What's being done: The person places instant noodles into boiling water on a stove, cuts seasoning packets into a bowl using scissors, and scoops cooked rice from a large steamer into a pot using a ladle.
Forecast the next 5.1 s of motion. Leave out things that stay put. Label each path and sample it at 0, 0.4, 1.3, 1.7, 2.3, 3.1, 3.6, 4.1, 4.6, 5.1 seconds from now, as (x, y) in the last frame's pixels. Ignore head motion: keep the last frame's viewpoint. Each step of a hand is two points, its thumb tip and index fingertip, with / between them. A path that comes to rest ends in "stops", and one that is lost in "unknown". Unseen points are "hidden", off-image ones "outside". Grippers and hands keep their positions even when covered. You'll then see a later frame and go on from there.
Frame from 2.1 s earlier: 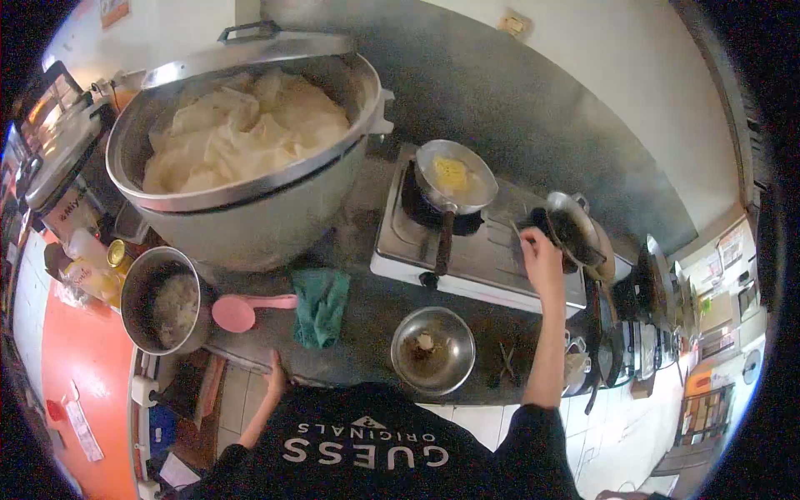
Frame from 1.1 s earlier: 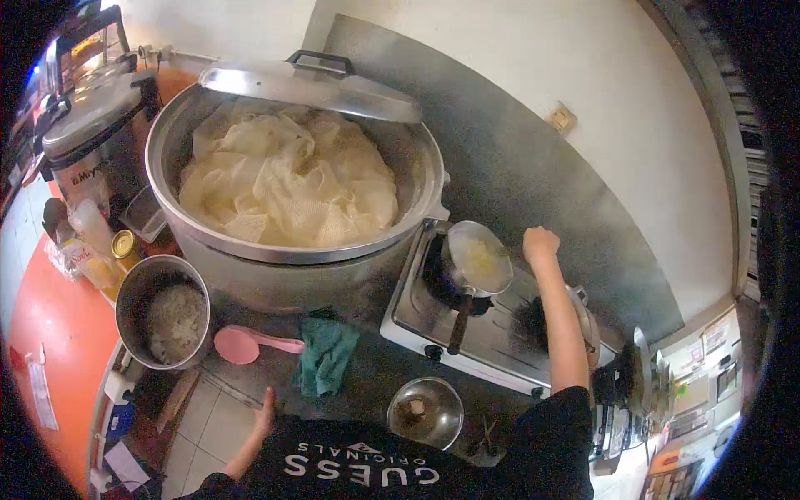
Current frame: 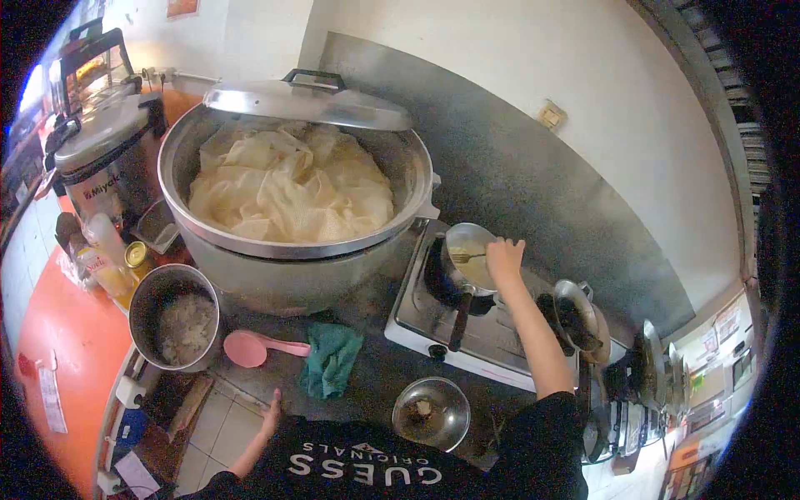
metal fork: (472, 256) (476, 256) (482, 254) (500, 254) (495, 245) (491, 410) (479, 411) stops
yellow instant noodle block: (471, 265) (473, 259) (463, 236) (468, 252) (466, 257) (474, 262) stops
cream mesh steamer cloth: (290, 184) (290, 184) (290, 184) (290, 184) (290, 184) (290, 184) (290, 184) (290, 184) (264, 177) (217, 175)
left hand: (275, 390)/(281, 395) (275, 392)/(280, 398) (273, 391)/(286, 394) (279, 388)/(296, 393) (276, 389)/(296, 394) (279, 391)/(274, 397) (297, 431)/(276, 415) (272, 481)/(275, 475) (117, 324)/(128, 330) (108, 337)/(124, 332)
right hand: (495, 249)/(495, 252) (529, 255)/(530, 259) (497, 261)/(500, 260) (518, 257)/(518, 258) (519, 241)/(519, 241) (503, 425)/(506, 423) (502, 420)/(505, 413) (301, 430)/(301, 426) (280, 200)/(296, 192) (400, 111)/(410, 111)

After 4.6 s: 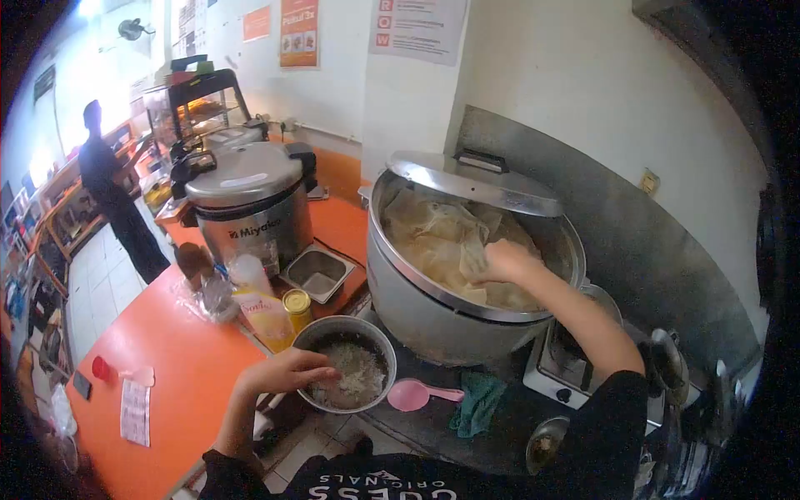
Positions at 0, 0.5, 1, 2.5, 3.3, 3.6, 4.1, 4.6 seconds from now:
cream mesh steamer cloth: (460, 247) (470, 253) (472, 247) (475, 253) (458, 257) (458, 261) (467, 260) (465, 264)
left hand: (334, 374)/(333, 378) (305, 384)/(315, 378) (335, 330)/(345, 329) (317, 225)/(318, 219) (401, 201)/(395, 189) (281, 148)/(277, 150) (358, 172)/(353, 165) (313, 143)/(310, 136)
right hand: (486, 271)/(495, 264) (602, 222)/(606, 222) (619, 249)/(620, 248) (621, 329)/(620, 320) (531, 266)/(529, 260) (607, 334)/(612, 326) (605, 387)/(609, 370) (531, 444)/(532, 424)

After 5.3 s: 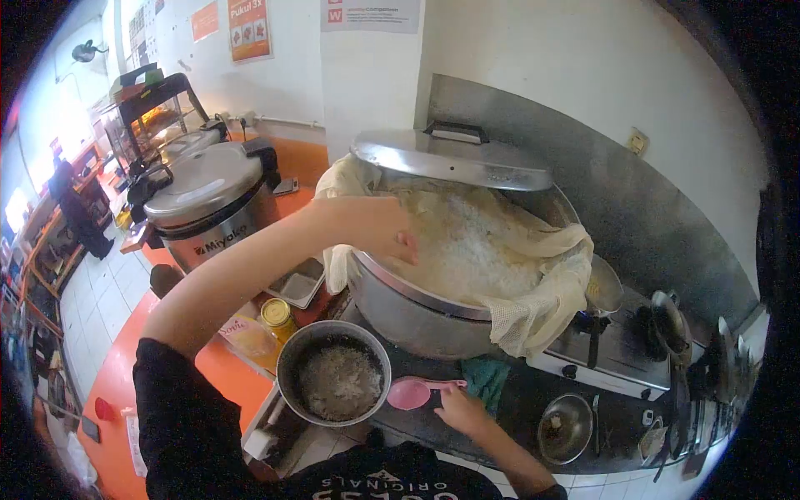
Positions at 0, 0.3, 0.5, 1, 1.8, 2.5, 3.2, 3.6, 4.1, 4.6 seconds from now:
pink plastic ladle: (418, 391) (418, 391) (416, 393) (431, 406) (558, 237) (507, 264) (475, 282) (489, 267) (546, 254) (354, 387)
round metal pot: (334, 374) (334, 374) (334, 374) (334, 374) (334, 374) (335, 378) (335, 373) (338, 374) (350, 386) (372, 401)
left hand: (412, 260)/(405, 257) (427, 262)/(432, 254) (403, 370)/(419, 358) (503, 329)/(513, 319) (411, 392)/(416, 367) (285, 389)/(283, 389) (287, 386)/(283, 382) (279, 376)/(274, 365) (295, 388)/(289, 374) (314, 406)/(308, 395)
right hand: (436, 408)/(446, 399) (437, 401)/(439, 386) (442, 395)/(443, 386) (453, 421)/(463, 411) (602, 264)/(604, 249) (532, 279)/(534, 260) (485, 303)/(484, 292) (485, 297)/(468, 287) (547, 283)/(541, 262) (393, 399)/(384, 381)

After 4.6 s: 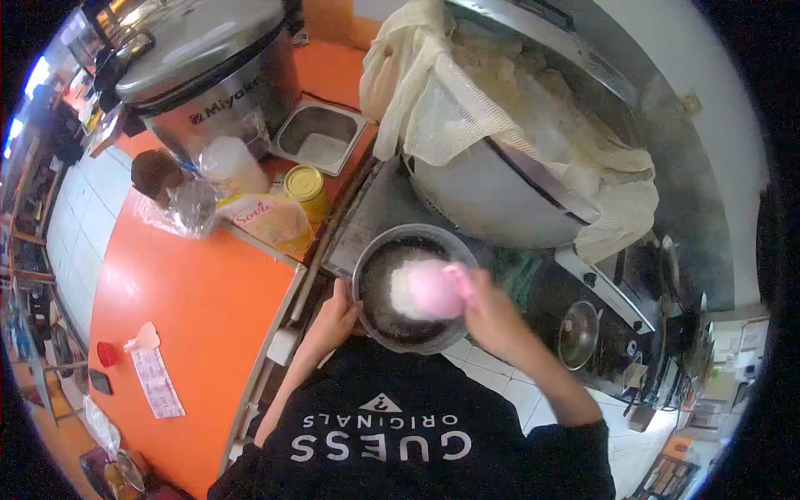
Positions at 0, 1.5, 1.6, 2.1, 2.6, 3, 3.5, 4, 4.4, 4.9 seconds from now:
pink plastic ladle: (440, 287) (543, 151) (542, 151) (562, 172) (658, 184) (523, 260) (425, 308) (587, 224) (576, 132) (531, 127)
round metal pot: (416, 289) (427, 278) (427, 276) (426, 276) (426, 277) (422, 290) (428, 292) (437, 280) stops
left hand: (359, 302)/(350, 287) (370, 263)/(367, 255) (370, 263)/(367, 255) (371, 262)/(368, 254) (370, 272)/(363, 258) (368, 303)/(364, 291) (365, 307)/(359, 291) (376, 289)/(370, 272) (378, 280)/(375, 268) (379, 276)/(374, 264)
right hand: (471, 297)/(463, 275) (550, 161)/(544, 151) (538, 161)/(526, 152) (571, 187)/(554, 175) (653, 200)/(643, 174) (539, 295)/(538, 261) (447, 304)/(451, 296) (608, 264)/(601, 245) (588, 148)/(595, 144) (539, 138)/(539, 125)

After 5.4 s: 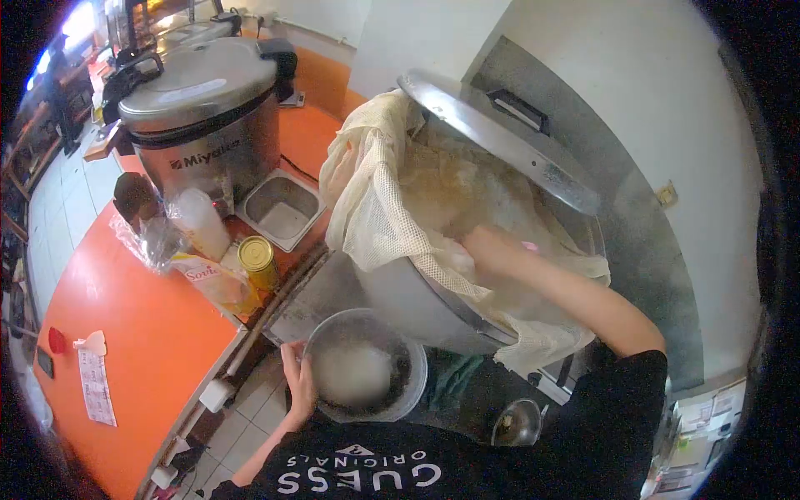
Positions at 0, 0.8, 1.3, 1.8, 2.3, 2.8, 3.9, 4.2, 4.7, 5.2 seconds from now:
cream mesh steamer cloth: (450, 225) (450, 225) (450, 225) (450, 225) (450, 225) (450, 225) (450, 225) (450, 225) (450, 225) (480, 238)
pink plastic ladle: (460, 251) (559, 273) (605, 336) (388, 384) (381, 372) (543, 266) (468, 245) (495, 239) (550, 272) (659, 289)
round metal pot: (364, 367) (365, 376) (358, 384) (351, 385) (354, 379) (362, 370) (362, 369) (361, 371) (366, 374) (365, 376)
left hand: (306, 355)/(305, 344) (309, 351)/(303, 350) (302, 383)/(296, 378) (301, 393)/(296, 386) (302, 375)/(299, 368) (306, 349)/(303, 344) stops
right hand: (468, 267)/(468, 255) (560, 297)/(550, 270) (602, 364)/(600, 342) (410, 404)/(412, 393) (414, 387)/(426, 382) (571, 274)/(567, 274) (468, 244)/(473, 241) (468, 267)/(471, 262) (539, 298)/(526, 262) (644, 286)/(642, 284)

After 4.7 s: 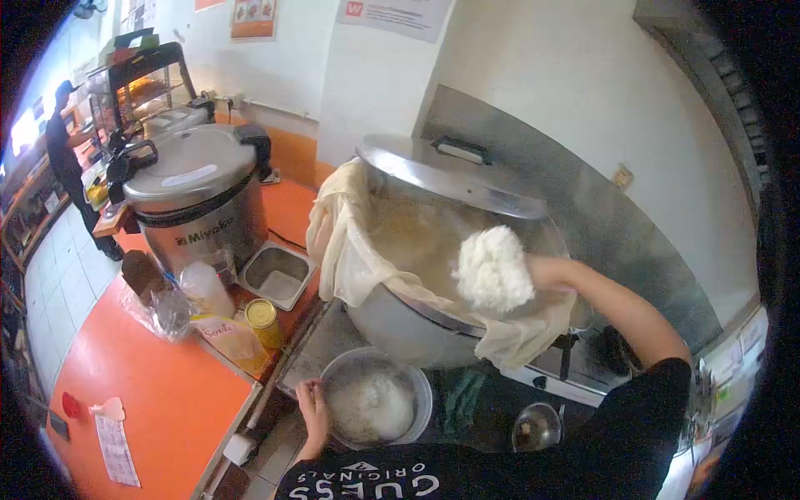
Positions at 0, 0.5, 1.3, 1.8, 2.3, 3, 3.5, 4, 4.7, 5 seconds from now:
cream mesh steamer cloth: (428, 256) (447, 265) (448, 266) (454, 258) (423, 256) stops
pink plastic ladle: (510, 275) (616, 257) (639, 160) (648, 116) (613, 160) (374, 392) (392, 411) (457, 372) (457, 240) (453, 253)
round metal pot: (374, 399) (373, 401) (371, 402) (375, 402) (375, 402) (363, 409) (361, 410) (362, 405) (372, 395) (372, 393)
left hand: (317, 386)/(318, 383) (319, 389)/(318, 382) (318, 392)/(312, 379) (330, 336)/(326, 319) (308, 373)/(299, 364) (317, 422)/(313, 420) (319, 422)/(312, 422) (317, 409)/(312, 407) (316, 385)/(315, 389) (317, 383)/(315, 387)
right hand: (505, 298)/(488, 273) (601, 260)/(600, 259) (626, 166)/(633, 166) (633, 117)/(643, 118) (600, 165)/(606, 167) (406, 407)/(400, 378) (405, 430)/(404, 430) (470, 401)/(469, 389) (451, 250)/(457, 244) (442, 260)/(446, 257)

